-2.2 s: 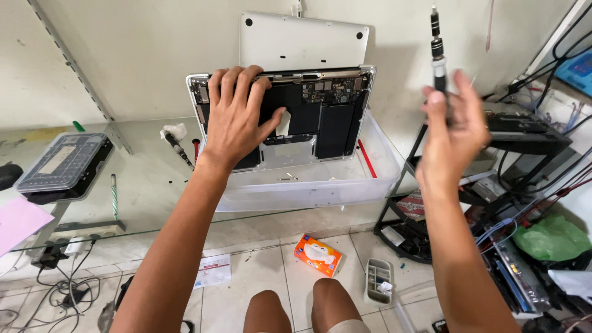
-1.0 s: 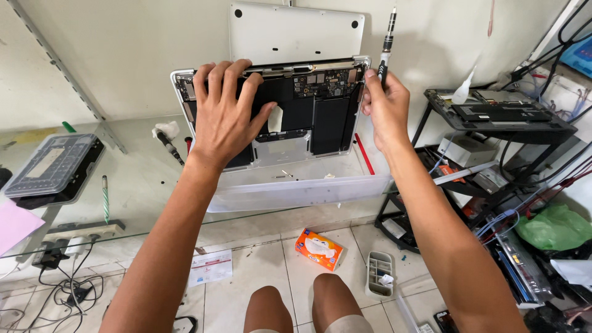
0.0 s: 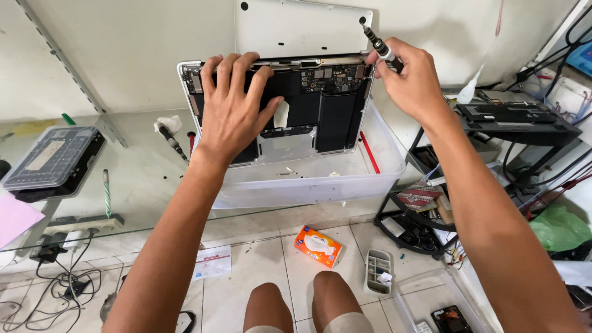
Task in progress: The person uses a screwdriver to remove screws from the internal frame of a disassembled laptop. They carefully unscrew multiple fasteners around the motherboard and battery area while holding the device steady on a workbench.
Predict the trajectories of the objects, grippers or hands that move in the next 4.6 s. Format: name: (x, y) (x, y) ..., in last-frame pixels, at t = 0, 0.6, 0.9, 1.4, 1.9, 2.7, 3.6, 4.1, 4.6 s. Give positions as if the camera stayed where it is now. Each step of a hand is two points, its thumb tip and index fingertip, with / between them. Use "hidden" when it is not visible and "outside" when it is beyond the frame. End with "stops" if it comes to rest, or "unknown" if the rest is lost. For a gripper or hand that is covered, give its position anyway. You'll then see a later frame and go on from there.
black and silver precision screwdriver: (385, 52) (377, 78) (376, 67) (371, 60) (370, 62) (383, 56) (406, 78) (405, 85) (421, 85)
right hand: (379, 63)/(369, 65) (381, 84)/(364, 61) (372, 76)/(369, 60) (373, 71)/(369, 57) (371, 74)/(368, 59) (374, 65)/(370, 57) (385, 94)/(388, 95) (383, 80)/(377, 86) (427, 63)/(425, 55)

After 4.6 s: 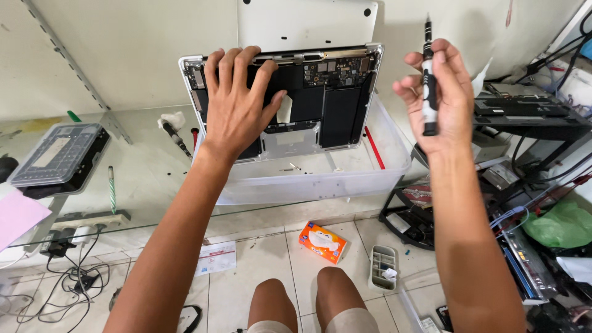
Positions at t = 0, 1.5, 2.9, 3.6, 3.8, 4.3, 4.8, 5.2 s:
black and silver precision screwdriver: (429, 80) (409, 94) (407, 90) (415, 92) (413, 90) stops
right hand: (436, 56)/(434, 48) (375, 85)/(370, 81) (361, 83)/(362, 81) (376, 81)/(379, 80) (375, 81)/(374, 79) (370, 80)/(370, 80) (365, 82)/(367, 81) (361, 77)/(367, 80)

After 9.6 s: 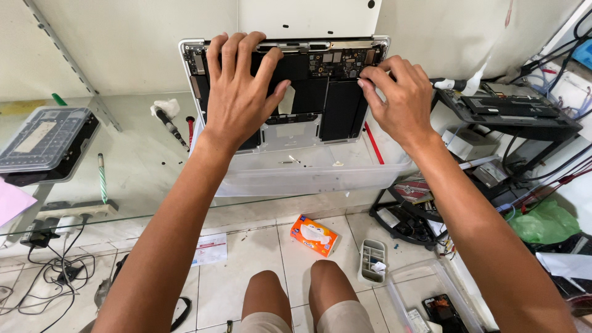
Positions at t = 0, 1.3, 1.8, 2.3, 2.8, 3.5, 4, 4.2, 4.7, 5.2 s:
black and silver precision screwdriver: (414, 82) (410, 82) (409, 85) (401, 114) (405, 126) (403, 98) stops
right hand: (363, 76)/(364, 76) (357, 79)/(366, 76) (358, 82)/(368, 77) (370, 110)/(377, 95) (363, 121)/(368, 112) (363, 76)/(363, 75) (365, 76)/(365, 80) (372, 72)/(364, 80) (373, 75)/(362, 81) (367, 75)/(365, 79)

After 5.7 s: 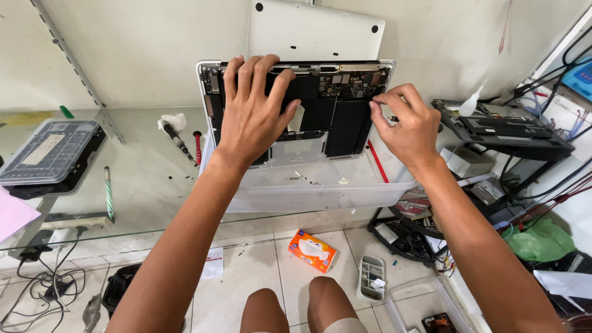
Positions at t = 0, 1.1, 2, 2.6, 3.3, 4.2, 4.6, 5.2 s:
black and silver precision screwdriver: (412, 121) (409, 124) (410, 126) (410, 125) (411, 127) (410, 125) (415, 125) (423, 128)
right hand: (377, 98)/(376, 102) (366, 104)/(366, 109) (358, 111)/(368, 110) (357, 111)/(368, 109) (364, 109)/(373, 114) (377, 102)/(376, 94) (380, 100)/(385, 98) (386, 106)/(391, 106)

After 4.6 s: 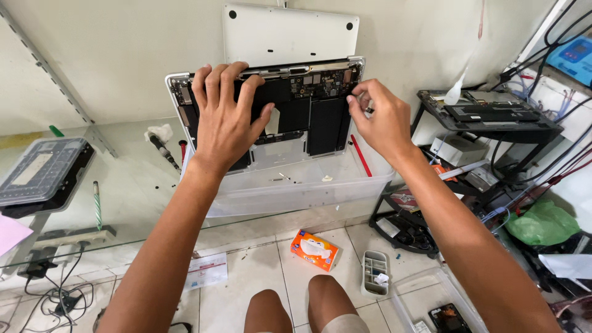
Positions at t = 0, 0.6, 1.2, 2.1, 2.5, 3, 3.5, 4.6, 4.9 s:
black and silver precision screwdriver: (388, 118) (397, 121) (396, 109) (398, 103) (401, 96) (398, 106) (392, 123) (318, 144) (315, 139)
right hand: (352, 97)/(356, 95) (359, 102)/(365, 102) (352, 98)/(367, 103) (345, 97)/(365, 103) (348, 97)/(369, 103) (345, 97)/(375, 115) (376, 103)/(363, 112) (337, 105)/(326, 107) (335, 103)/(322, 103)

